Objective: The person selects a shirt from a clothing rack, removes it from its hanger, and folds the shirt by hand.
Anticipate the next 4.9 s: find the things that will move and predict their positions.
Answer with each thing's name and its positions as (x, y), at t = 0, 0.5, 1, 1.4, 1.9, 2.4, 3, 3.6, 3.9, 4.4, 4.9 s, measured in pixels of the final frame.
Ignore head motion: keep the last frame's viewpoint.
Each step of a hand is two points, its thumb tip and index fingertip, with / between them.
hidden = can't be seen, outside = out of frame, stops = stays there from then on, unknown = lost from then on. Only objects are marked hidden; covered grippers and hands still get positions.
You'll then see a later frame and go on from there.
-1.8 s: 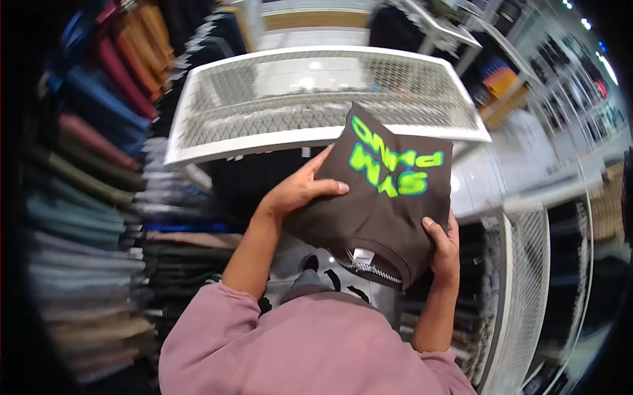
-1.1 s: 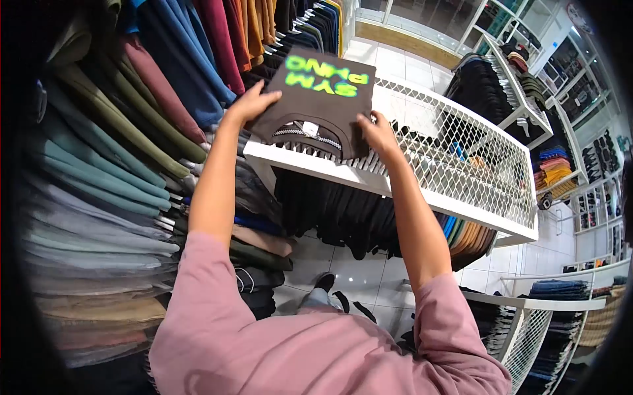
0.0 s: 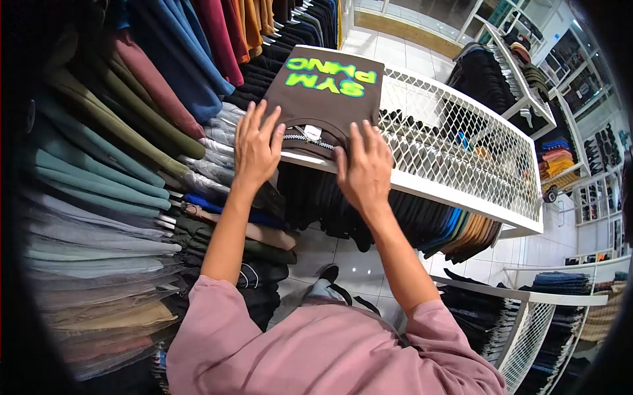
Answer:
brown SYMPHONIC T-shirt: hidden hidden (494, 244) (494, 244) (490, 237) (498, 242) (498, 243) (489, 254) (480, 269) (472, 298) (466, 365)
white hanger with red label: hidden hidden hidden hidden hidden hidden hidden (494, 237) (488, 251) (481, 275) (484, 348)
left hand: (280, 126)/(272, 107) (371, 241)/(371, 216) (451, 271)/(461, 259) (480, 245)/(489, 239) (479, 241)/(491, 235) (475, 236)/(492, 228) (469, 234)/(486, 226) (468, 240)/(483, 232) (461, 253)/(477, 242) (455, 283)/(472, 270) (480, 342)/(493, 333)
right hand: (340, 149)/(357, 125) (383, 238)/(397, 218) (472, 260)/(476, 257) (490, 244)/(491, 243) (485, 239)/(487, 242) (491, 238)/(492, 243) (498, 234)/(498, 239) (479, 261)/(479, 266) (469, 281)/(469, 286) (457, 316)/(457, 319) (452, 388)/(450, 391)

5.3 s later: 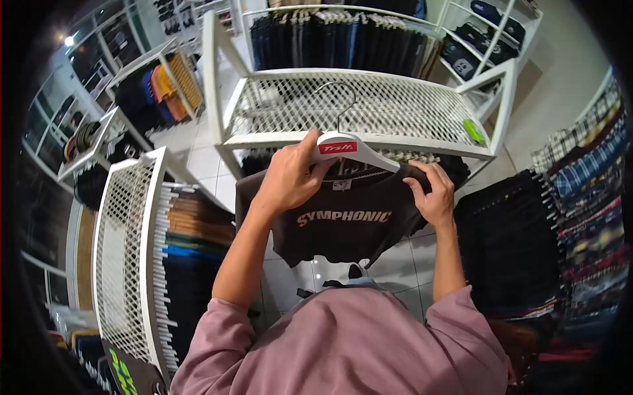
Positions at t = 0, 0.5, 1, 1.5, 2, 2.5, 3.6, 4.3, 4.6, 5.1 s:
brown SYMPHONIC T-shirt: (341, 217) (424, 181) (412, 169) (382, 186) (366, 207) (397, 193) (406, 184) (395, 192) (380, 192) (360, 181)
white hanger with red label: (339, 148) (424, 127) (390, 120) (346, 139) (333, 141) (346, 129) (370, 132) (373, 155) (357, 187) (363, 209)
green clothes brush: (474, 131) (474, 131) (476, 120) (464, 167) (368, 202) (480, 160) (381, 198) (438, 159) (449, 157) (437, 141)
left hand: (326, 159)/(321, 136) (436, 133)/(413, 120) (397, 115)/(381, 123) (351, 139)/(337, 138) (333, 133)/(334, 145) (348, 121)/(351, 132) (373, 128)/(372, 136) (388, 160)/(376, 152) (349, 192)/(368, 167) (348, 206)/(374, 185)
right hand: (405, 178)/(413, 164) (474, 133)/(473, 131) (474, 123)/(484, 113) (460, 171)/(474, 160) (374, 212)/(377, 192) (467, 159)/(493, 155) (383, 211)/(391, 184) (427, 167)/(453, 145) (445, 162)/(456, 142) (430, 147)/(439, 127)

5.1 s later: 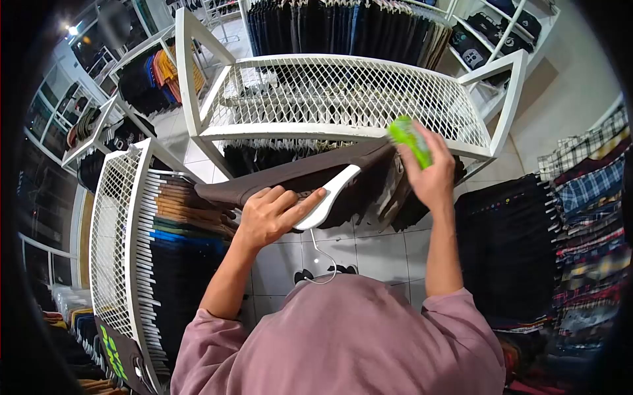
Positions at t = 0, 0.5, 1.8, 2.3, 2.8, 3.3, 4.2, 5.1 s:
brown SYMPHONIC T-shirt: (312, 183) (304, 190) (259, 247) (268, 253) (228, 267) (209, 262) (246, 234) (284, 211)
white hanger with red label: (313, 213) (290, 221) (220, 221) (210, 194) (171, 227) (163, 257) (185, 211) (239, 193)
green clothes brush: (409, 140) (408, 141) (343, 166) (280, 197) (220, 249) (242, 166) (351, 128) (391, 149)
left hand: (301, 208)/(324, 189) (280, 218)/(300, 196) (229, 226)/(231, 212) (222, 208)/(201, 182) (182, 231)/(181, 229) (156, 255)/(175, 257) (181, 206)/(199, 216) (250, 199)/(250, 194)
right hand: (401, 146)/(414, 123) (399, 146)/(409, 125) (340, 171)/(337, 153) (294, 238)/(267, 201) (218, 267)/(212, 231) (233, 177)/(244, 149) (336, 133)/(366, 114) (383, 151)/(405, 136)

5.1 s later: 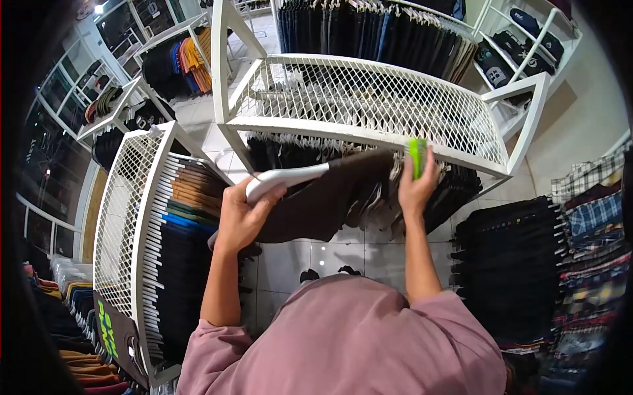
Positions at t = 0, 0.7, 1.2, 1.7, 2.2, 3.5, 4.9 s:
brown SYMPHONIC T-shirt: (312, 205) (317, 178) (331, 170) (340, 180) (346, 188) (398, 210) (339, 218)
white hanger with red label: (269, 183) (330, 202) (343, 203) (351, 210) (355, 213) (383, 155) (315, 170)
green clothes brush: (416, 157) (407, 153) (416, 157) (419, 164) (437, 172) (464, 194) (496, 148)
left hand: (279, 190)/(280, 185) (313, 208)/(342, 187) (329, 202)/(357, 189) (340, 206)/(367, 197) (346, 208)/(373, 200) (387, 151)/(378, 168) (334, 186)/(315, 169)
right hand: (409, 158)/(431, 146) (400, 163)/(410, 136) (405, 168)/(414, 146) (414, 174)/(422, 152) (429, 179)/(437, 160) (448, 199)/(481, 188) (366, 212)/(366, 200)

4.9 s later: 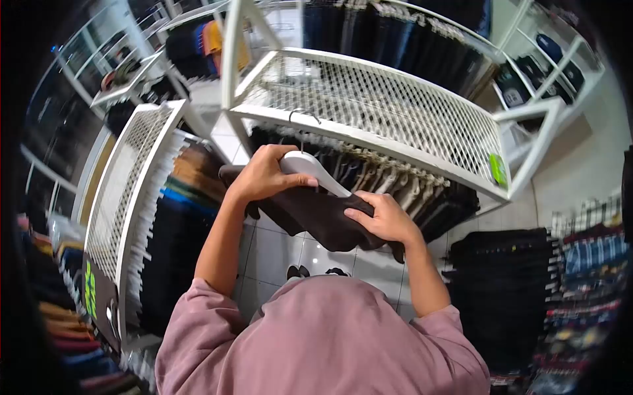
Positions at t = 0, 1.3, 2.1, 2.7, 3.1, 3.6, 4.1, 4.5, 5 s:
brown SYMPHONIC T-shirt: (318, 215) (261, 228) (393, 211) (395, 83) (378, 105) (376, 108) stops
white hanger with red label: (302, 165) (259, 159) (400, 145) (415, 6) (393, 49) (391, 55) (391, 62) (384, 75) (383, 72)
left hand: (316, 183)/(302, 164) (233, 183)/(234, 170) (323, 168)/(310, 156) outside (355, 43)/(339, 46) (353, 52)/(338, 55) (343, 52)/(336, 57) stops
right hand: (347, 214)/(351, 203) (315, 186)/(312, 161) (447, 193)/(460, 193) (466, 41)/(472, 50) (422, 70)/(429, 73) (400, 64)/(406, 61) (400, 67)/(403, 62) (399, 76)/(400, 77) (397, 59)/(400, 60)

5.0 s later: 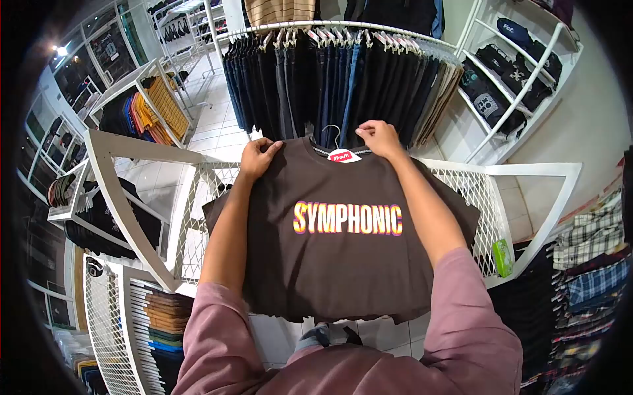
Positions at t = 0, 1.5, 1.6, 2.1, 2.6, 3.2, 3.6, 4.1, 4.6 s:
brown SYMPHONIC T-shirt: (343, 222) (340, 225) (342, 225) (343, 228) (340, 233) (347, 250) (348, 251) (355, 261) (359, 285)
white hanger with red label: (341, 156) (325, 157) hidden hidden hidden hidden hidden hidden hidden
left hand: (280, 143)/(273, 149) (279, 137)/(274, 144) (278, 138)/(274, 143) (306, 281)/(293, 270) (313, 301)/(298, 288) (319, 301)/(298, 295) (323, 300)/(299, 301) (326, 306)/(303, 309) (312, 328)/(295, 325)
right hand: (357, 131)/(360, 129) (321, 154)/(334, 166) (333, 153)/(343, 162) (420, 202)/(428, 195) (447, 213)/(448, 211) (411, 208)/(421, 207) (401, 203)/(411, 221) (410, 212)/(412, 219) (400, 337)/(403, 333)

